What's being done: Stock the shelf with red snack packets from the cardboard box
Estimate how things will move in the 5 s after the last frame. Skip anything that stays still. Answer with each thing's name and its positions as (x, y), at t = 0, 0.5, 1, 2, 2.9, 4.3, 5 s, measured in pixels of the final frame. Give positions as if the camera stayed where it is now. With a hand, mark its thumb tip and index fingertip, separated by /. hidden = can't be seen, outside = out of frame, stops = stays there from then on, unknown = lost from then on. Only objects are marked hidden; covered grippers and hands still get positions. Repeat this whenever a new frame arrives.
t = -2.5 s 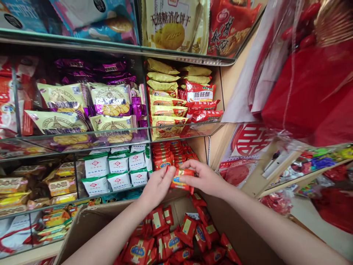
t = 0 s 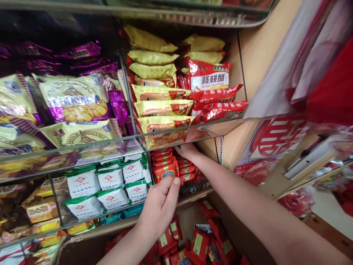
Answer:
red snack packet: hidden hidden hidden (200, 254) (187, 185) hidden (179, 149)
left hand: (179, 181)/(179, 195) (179, 181)/(178, 194) (177, 180)/(175, 194) (163, 178)/(178, 185) (171, 180)/(173, 171) (175, 186)/(177, 177) (178, 185)/(179, 180)
right hand: (174, 145)/(173, 140) (177, 147)/(175, 142) (183, 147)/(178, 144) outside/(185, 231) (196, 169)/(192, 177) unknown

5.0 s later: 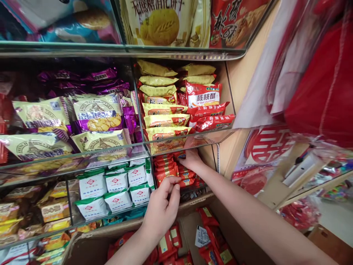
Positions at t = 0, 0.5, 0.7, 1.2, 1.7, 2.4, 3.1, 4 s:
red snack packet: hidden hidden hidden hidden (180, 195) (189, 201) (189, 186) (183, 157)
left hand: (178, 187)/(180, 183) (178, 186)/(180, 180) (179, 187)/(181, 182) (180, 187)/(181, 184) (157, 183)/(175, 182) (175, 190)/(185, 190) (190, 197)/(186, 188) (185, 194)/(186, 193)
right hand: (178, 159)/(181, 147) (192, 210)/(193, 211) outside outside (192, 182)/(184, 187) (196, 176)/(204, 193) (200, 170)/(192, 176) (185, 154)/(185, 148)

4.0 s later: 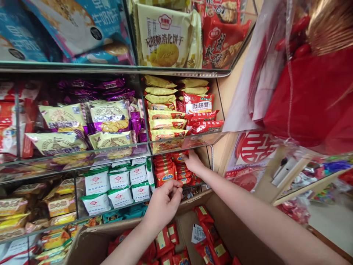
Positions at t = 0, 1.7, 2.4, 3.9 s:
red snack packet: hidden hidden (176, 192) (179, 181)
left hand: (181, 189)/(182, 189) (183, 191)/(182, 190) (165, 178)/(171, 185) (178, 182)/(169, 170)

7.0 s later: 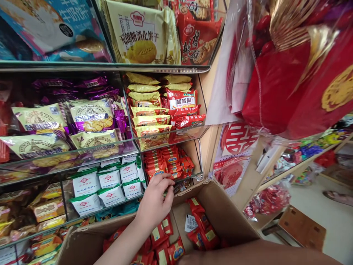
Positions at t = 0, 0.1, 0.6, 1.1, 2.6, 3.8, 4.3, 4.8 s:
red snack packet: hidden hidden (163, 186) (166, 185) (171, 163) stops
left hand: (171, 187)/(176, 185) (171, 184)/(174, 180) (156, 172)/(158, 180) (155, 171)/(160, 177) (165, 179)/(167, 189) (165, 180)/(167, 189) (166, 181)/(168, 190) (157, 174)/(165, 184)
right hand: outside outside (165, 174)/(171, 178) (171, 170)/(173, 176) (176, 161)/(171, 157) unknown

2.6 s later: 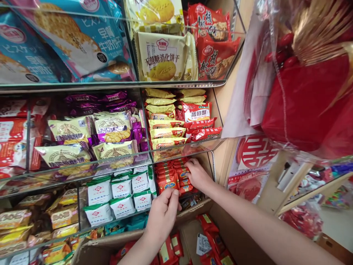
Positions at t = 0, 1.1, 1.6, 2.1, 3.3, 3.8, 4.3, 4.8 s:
red snack packet: hidden hidden hidden hidden (182, 204) (187, 174) stops
left hand: (179, 191)/(181, 202) (179, 193)/(181, 202) (181, 194)/(182, 204) (171, 185)/(179, 196) (167, 181)/(176, 195) (171, 185)/(178, 193) (178, 188)/(179, 190) (180, 192)/(178, 186)

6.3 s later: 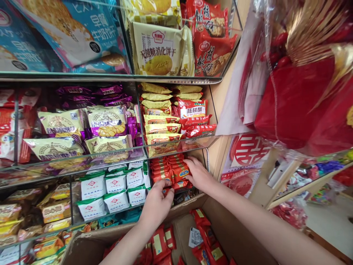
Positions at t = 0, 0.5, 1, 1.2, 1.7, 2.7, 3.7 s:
red snack packet: hidden hidden (181, 262) (180, 191) (179, 197) (175, 190) hidden
left hand: (173, 188)/(173, 185) (174, 189)/(175, 191) (172, 183)/(172, 185) (150, 175)/(169, 184) (170, 183)/(170, 197) (172, 185)/(165, 172) (174, 194)/(176, 188)

